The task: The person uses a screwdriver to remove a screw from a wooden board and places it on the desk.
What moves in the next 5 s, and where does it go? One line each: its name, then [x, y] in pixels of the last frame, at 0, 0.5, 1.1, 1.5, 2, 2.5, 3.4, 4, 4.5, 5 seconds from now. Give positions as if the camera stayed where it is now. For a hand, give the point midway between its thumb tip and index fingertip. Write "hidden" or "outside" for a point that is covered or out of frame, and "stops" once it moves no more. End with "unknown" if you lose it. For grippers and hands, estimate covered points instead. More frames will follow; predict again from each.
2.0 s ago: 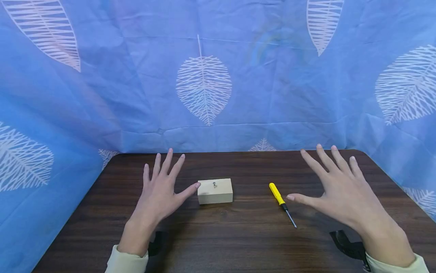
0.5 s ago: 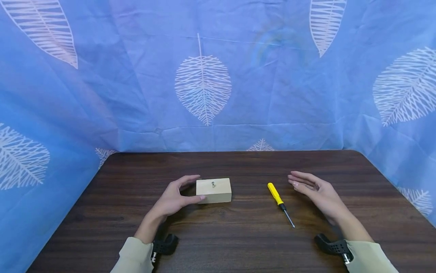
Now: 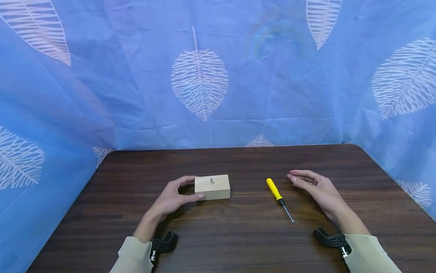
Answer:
yellow-handled screwdriver: [279, 197] [279, 197] [278, 197] [278, 192] [281, 175] [276, 168] [241, 155] [232, 151] [218, 153] [212, 158]
right hand: [296, 175] [286, 183] [278, 192] [279, 186] [289, 172] [285, 163] [249, 149] [238, 145] [223, 149] [214, 153]

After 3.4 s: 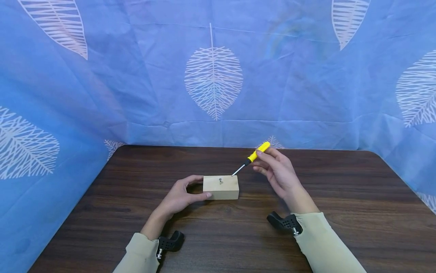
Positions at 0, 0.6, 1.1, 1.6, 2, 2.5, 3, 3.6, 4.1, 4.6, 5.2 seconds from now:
yellow-handled screwdriver: [253, 157] [244, 152] [229, 154] [223, 158] stops
right hand: [261, 151] [250, 146] [235, 150] [226, 154] [224, 156] [220, 158] stops

